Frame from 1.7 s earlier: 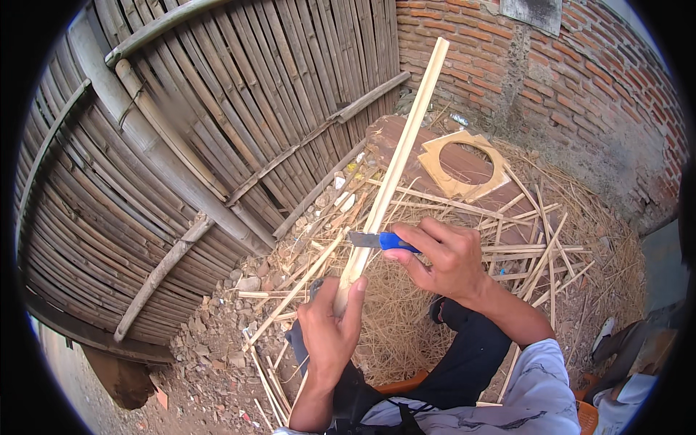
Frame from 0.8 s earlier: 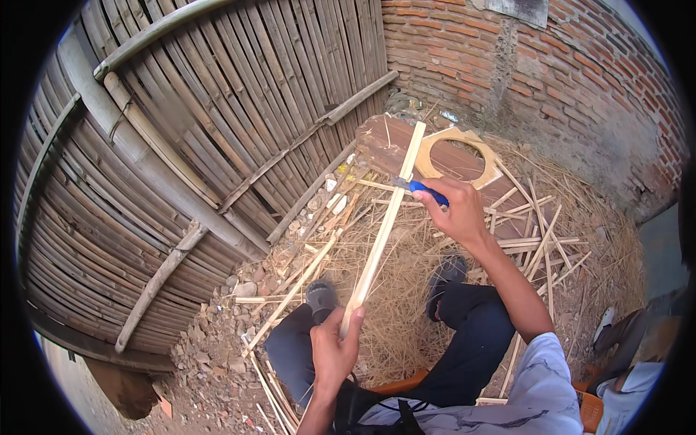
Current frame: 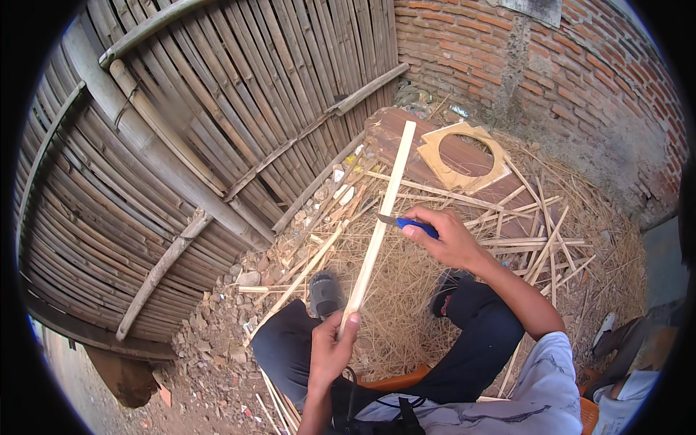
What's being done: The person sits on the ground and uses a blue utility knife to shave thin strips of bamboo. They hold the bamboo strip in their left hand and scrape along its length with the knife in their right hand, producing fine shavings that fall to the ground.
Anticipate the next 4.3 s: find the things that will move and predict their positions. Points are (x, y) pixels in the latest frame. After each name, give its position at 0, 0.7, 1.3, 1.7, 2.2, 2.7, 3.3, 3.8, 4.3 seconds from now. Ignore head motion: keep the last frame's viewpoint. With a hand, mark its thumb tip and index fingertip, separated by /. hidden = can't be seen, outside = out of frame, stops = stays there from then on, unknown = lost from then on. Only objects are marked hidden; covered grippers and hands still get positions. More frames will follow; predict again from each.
blue utility knife: (405, 224) (392, 252) (405, 254) (412, 245) (393, 280) (391, 293) (387, 322) (402, 254) (386, 274)
flat pale bamboo strip: (378, 232) (380, 222) (365, 217) (380, 217) (330, 208) (335, 208) (351, 224) (350, 222) (381, 214)
left hand: (356, 316)/(358, 329) (357, 318)/(356, 321) (344, 313)/(346, 332) (353, 311)/(352, 328) (318, 293)/(329, 307) (327, 287)/(333, 310) (352, 282)/(353, 306) (356, 306)/(357, 309) (374, 308)/(367, 319)
right hand: (403, 230)/(405, 223) (393, 265)/(397, 245) (401, 268)/(403, 248) (406, 253)/(402, 239) (395, 292)/(386, 283) (387, 304)/(379, 296) (389, 322)/(378, 315) (400, 268)/(401, 247) (388, 289)/(392, 264)

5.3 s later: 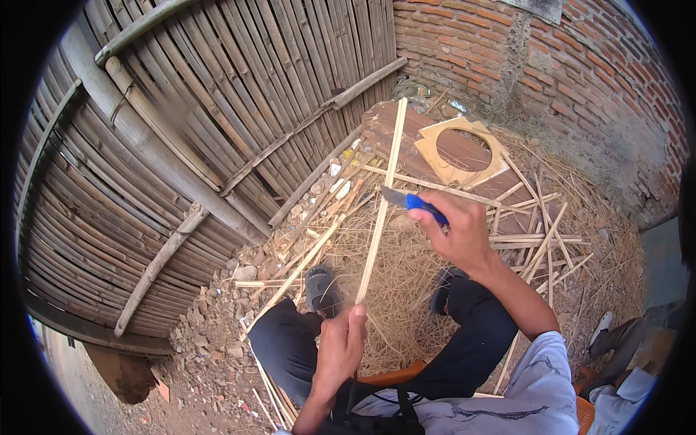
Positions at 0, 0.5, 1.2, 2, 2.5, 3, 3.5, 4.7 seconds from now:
blue utility knife: (413, 202) (378, 261) (376, 261) (408, 204) (409, 209) (401, 216) (424, 198) (450, 178)
flat pale bamboo strip: (381, 217) (378, 218) (373, 217) (371, 264) (376, 256) (377, 257) (370, 263) (362, 277)
left hand: (358, 306)/(362, 328) (352, 295)/(357, 329) (357, 289)/(360, 324) (332, 285)/(333, 272) (374, 259)/(384, 255) (377, 268)/(383, 263) (371, 276)/(368, 268) (363, 291)/(355, 280)
right hand: (408, 221)/(415, 204) (380, 273)/(385, 254) (379, 269)/(385, 250) (408, 216)/(414, 202) (407, 221)/(414, 205) (401, 227)/(408, 211) (421, 208)/(428, 195) (446, 186)/(450, 180)

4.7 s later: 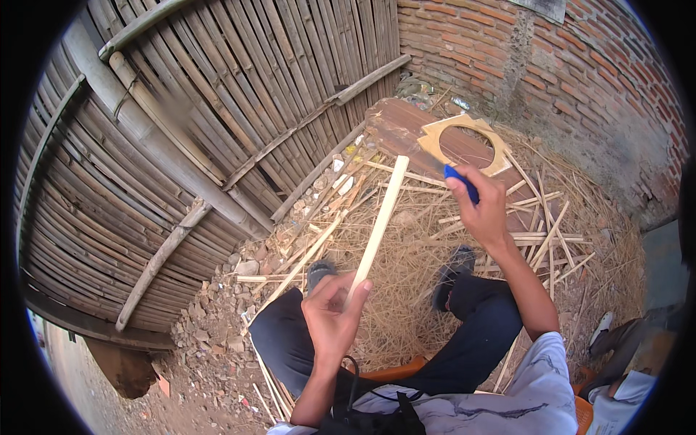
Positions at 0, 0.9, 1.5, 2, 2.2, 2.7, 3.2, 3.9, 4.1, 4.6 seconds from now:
blue utility knife: (450, 173) (460, 149) (382, 244) (446, 160) (440, 191) (440, 173) (433, 191) (389, 243) (382, 250) (385, 242)
flat pale bamboo strip: (362, 272) (364, 284) (367, 257) (367, 288) (322, 281) (321, 269) (377, 278) (368, 251) stops
left hand: (364, 286)/(355, 275) (367, 293)/(357, 282) (364, 270)/(366, 262) (366, 294)/(364, 282) (324, 289)/(318, 276) (325, 277)/(319, 274) (380, 289)/(380, 278) (351, 279)/(374, 281) (353, 277)/(376, 277) (352, 281)/(373, 283)
right hand: (446, 181)/(450, 175) (456, 155)/(461, 153) (383, 257)/(390, 240) (440, 169)/(445, 164) (440, 198)/(445, 185) (438, 179)/(439, 175) (408, 208)/(410, 214) (389, 255)/(397, 239) (383, 263)/(388, 243) (386, 255)/(395, 234)

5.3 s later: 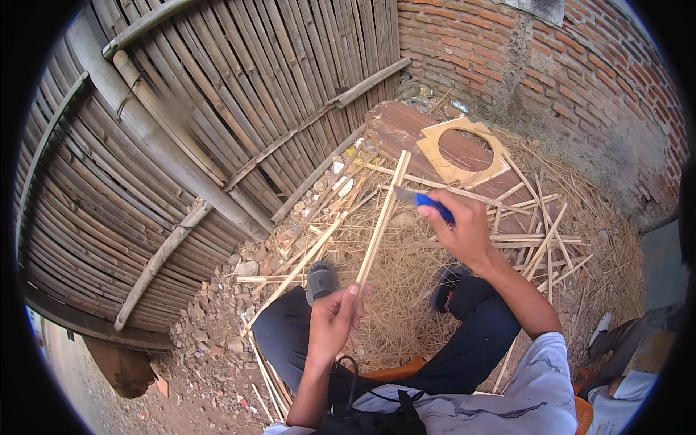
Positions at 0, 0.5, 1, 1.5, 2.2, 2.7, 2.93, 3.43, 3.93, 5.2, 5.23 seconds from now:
blue utility knife: (423, 200) (382, 250) (402, 212) (486, 142) (383, 245) (465, 161) (396, 236) (391, 229) (416, 204) (468, 148) (461, 153)
flat pale bamboo strip: (365, 268) (372, 244) (372, 253) (379, 278) (368, 243) (362, 273) (372, 259) (371, 257) (358, 279) (354, 291) (351, 292)
left hand: (354, 286)/(370, 291) (365, 277)/(369, 268) (367, 284)/(364, 271) (375, 296)/(371, 284) (364, 275)/(352, 261) (358, 295)/(357, 284) (364, 283)/(369, 277) (362, 283)/(368, 279) (352, 294)/(364, 295) (341, 310)/(359, 319) (341, 307)/(359, 315)
right hand: (419, 209)/(427, 198) (384, 262)/(388, 245) (401, 224)/(409, 210) (480, 145)/(482, 145) (383, 258)/(389, 240) (456, 166)/(458, 165) (396, 245)/(403, 230) (392, 239)/(399, 224) (414, 211)/(421, 205) (465, 152)/(469, 159) (458, 157)/(461, 161)

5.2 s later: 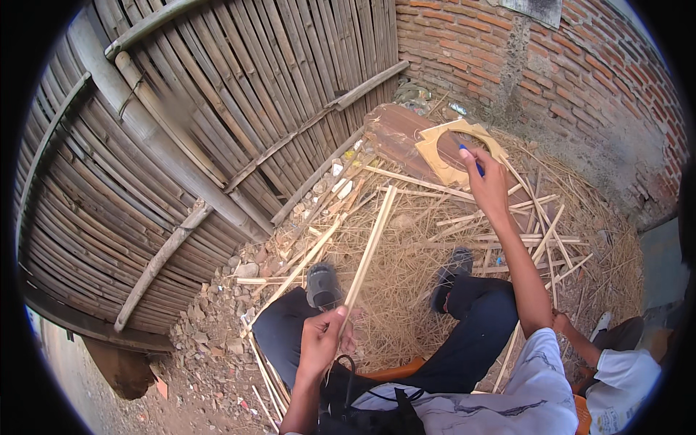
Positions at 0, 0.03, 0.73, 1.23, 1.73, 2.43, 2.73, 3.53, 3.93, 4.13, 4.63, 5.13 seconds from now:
blue utility knife: (463, 149) (456, 154) (438, 177) (378, 252) (370, 249) (432, 166) (470, 149) (369, 264) (376, 257) (435, 157) (372, 257) (389, 221)
flat pale bamboo strip: (353, 290) (351, 291) (381, 268) (365, 216) (366, 209) (375, 250) (358, 259) (368, 204) (369, 210) (379, 241) (365, 221) (366, 216)
left hand: (341, 309)/(358, 318) (341, 306)/(358, 314) (363, 311)/(373, 313) (353, 287)/(368, 293) (354, 280)/(365, 292) (352, 317)/(358, 330) (337, 324)/(346, 337) (353, 284)/(365, 304) (352, 288)/(366, 311) (352, 311)/(362, 333) (346, 294)/(354, 317) (347, 294)/(353, 318)
right hand: (461, 153)/(464, 159) (454, 158)/(456, 162) (415, 184)/(408, 190) (380, 261)/(385, 244) (374, 260)/(378, 240) (432, 171)/(438, 165) (464, 150)/(468, 153) (372, 278)/(377, 257) (379, 263)/(383, 245) (426, 171)/(430, 166) (374, 266)/(378, 250) (388, 234)/(394, 218)

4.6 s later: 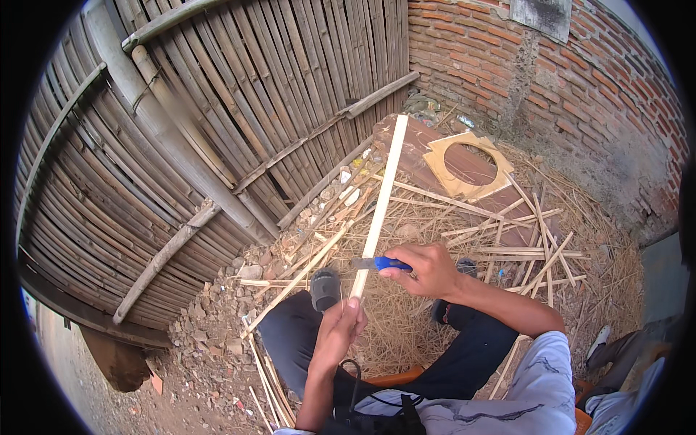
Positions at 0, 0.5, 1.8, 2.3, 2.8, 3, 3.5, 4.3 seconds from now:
blue utility knife: (381, 263) (399, 229) (376, 267) (398, 226) (452, 187) (458, 179) (456, 233) (449, 230)
flat pale bamboo strip: (375, 228) (376, 223) (377, 221) (380, 220) (335, 242) (310, 237) (204, 304) (257, 392)
left hand: (353, 298)/(360, 321) (354, 299)/(359, 323) (358, 292)/(359, 302) (360, 293)/(361, 313) (313, 314)/(320, 334) (285, 311)/(291, 328) (209, 345)/(205, 349) (268, 362)/(242, 349)
right hand: (382, 272)/(387, 256) (398, 241)/(403, 226) (377, 279)/(383, 263) (399, 229)/(403, 218) (449, 188)/(456, 189) (451, 184)/(456, 182) (454, 243)/(456, 235) (450, 236)/(450, 228)

